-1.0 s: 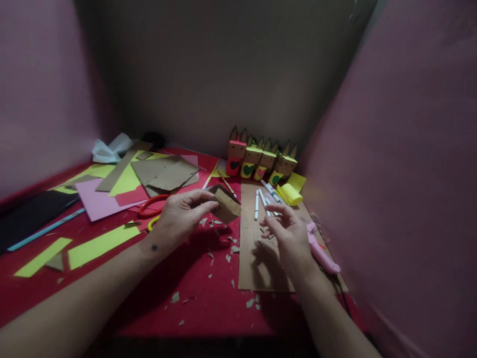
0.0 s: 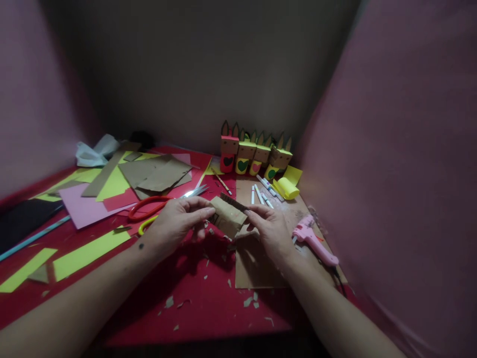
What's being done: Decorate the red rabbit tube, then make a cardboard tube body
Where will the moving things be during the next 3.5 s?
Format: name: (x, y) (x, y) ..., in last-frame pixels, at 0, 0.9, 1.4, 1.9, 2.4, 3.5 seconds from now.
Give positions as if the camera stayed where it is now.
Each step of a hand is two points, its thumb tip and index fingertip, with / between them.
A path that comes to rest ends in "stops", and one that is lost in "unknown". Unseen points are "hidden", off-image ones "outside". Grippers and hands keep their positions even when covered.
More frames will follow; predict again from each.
corrugated cardboard piece: (228, 216) (228, 225) (224, 226) (226, 227) (231, 215) (229, 219)
left hand: (219, 210)/(216, 213) (219, 210)/(217, 198) (217, 209)/(217, 203) (218, 213)/(220, 209) (220, 216)/(217, 200) (212, 230)/(217, 220)
right hand: (244, 211)/(241, 212) (242, 216)/(229, 209) (238, 227)/(224, 213) (240, 226)/(222, 225) (245, 215)/(238, 203) (253, 201)/(252, 201)

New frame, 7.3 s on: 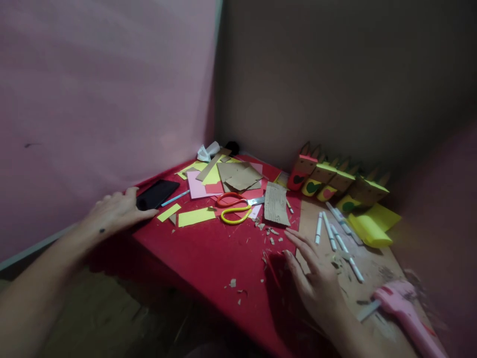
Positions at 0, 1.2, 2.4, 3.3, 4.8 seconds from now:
black smartphone: hidden (248, 199) (241, 219) (232, 221) (233, 222)
right hand: (290, 254)/(283, 234) (250, 222)/(265, 199) (251, 226)/(257, 208) (236, 246)/(242, 221) (233, 249)/(240, 225)

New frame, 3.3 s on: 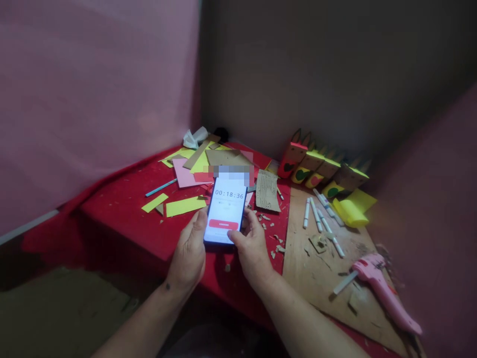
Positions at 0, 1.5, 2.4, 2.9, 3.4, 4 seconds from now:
corrugated cardboard piece: (268, 191) (268, 191) (268, 191) (268, 191) (268, 186) (290, 198)
black smartphone: (227, 207) (227, 209) hidden hidden hidden (168, 180)
right hand: (229, 232)/(235, 208) (226, 235)/(233, 211) (215, 249)/(201, 208) (265, 213)/(257, 192) (275, 208)/(267, 207) (299, 187)/(294, 186)

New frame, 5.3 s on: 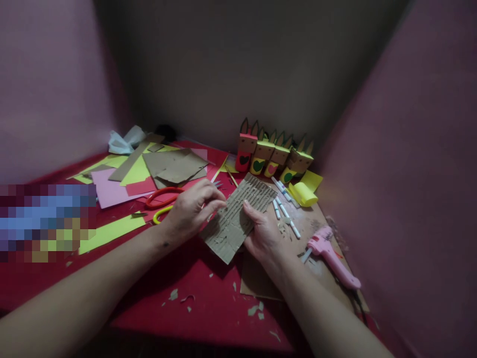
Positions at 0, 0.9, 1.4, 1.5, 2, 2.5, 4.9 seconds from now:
corrugated cardboard piece: (237, 218) (241, 223) (244, 217) (241, 215) (218, 210) (228, 204) (209, 193)
pink glue gun: (329, 255) (329, 255) (329, 255) (329, 255) (329, 255) (324, 242) hidden
left hand: (223, 199)/(222, 204) (226, 218)/(224, 218) (232, 226)/(226, 233) (222, 218)/(229, 221) (224, 224)/(231, 222) (230, 206)/(238, 200) (225, 204)/(233, 206)
right hand: (241, 202)/(240, 197) (248, 200)/(239, 195) (260, 194)/(242, 193) (259, 194)/(241, 192) (232, 215)/(230, 208) (320, 242)/(323, 218) unknown

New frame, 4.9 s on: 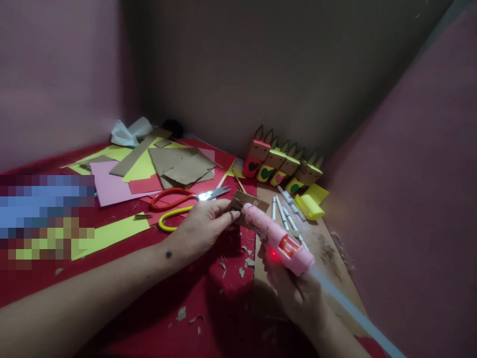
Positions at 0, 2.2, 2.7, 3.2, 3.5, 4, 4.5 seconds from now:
corrugated cardboard piece: (244, 207) (242, 203) (238, 199) (246, 194) (267, 212) (252, 213) (247, 221)
pink glue gun: hidden hidden hidden (324, 253) (333, 265) stops
left hand: (245, 215)/(253, 217) (241, 208)/(249, 201) (238, 202)/(243, 194) (238, 202)/(243, 198) (246, 226)/(255, 230) (244, 213)/(251, 216) (242, 217)/(245, 224)

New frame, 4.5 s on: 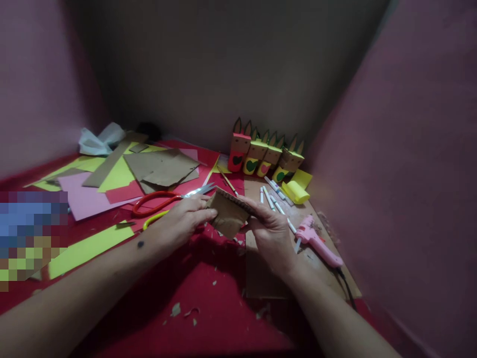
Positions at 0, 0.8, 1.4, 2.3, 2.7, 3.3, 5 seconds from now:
corrugated cardboard piece: (230, 213) (229, 219) (228, 223) (231, 212) stops
left hand: (223, 209)/(227, 215) (225, 210)/(229, 217) (225, 207)/(230, 218) (223, 203)/(224, 216) (232, 211)/(233, 214) (228, 213)/(236, 208) (232, 217)/(237, 210)
right hand: (246, 219)/(237, 199) (248, 226)/(228, 209) (251, 230)/(226, 214) (237, 219)/(238, 219) (237, 221)/(238, 211) (235, 225)/(234, 208) (235, 223)/(229, 207)

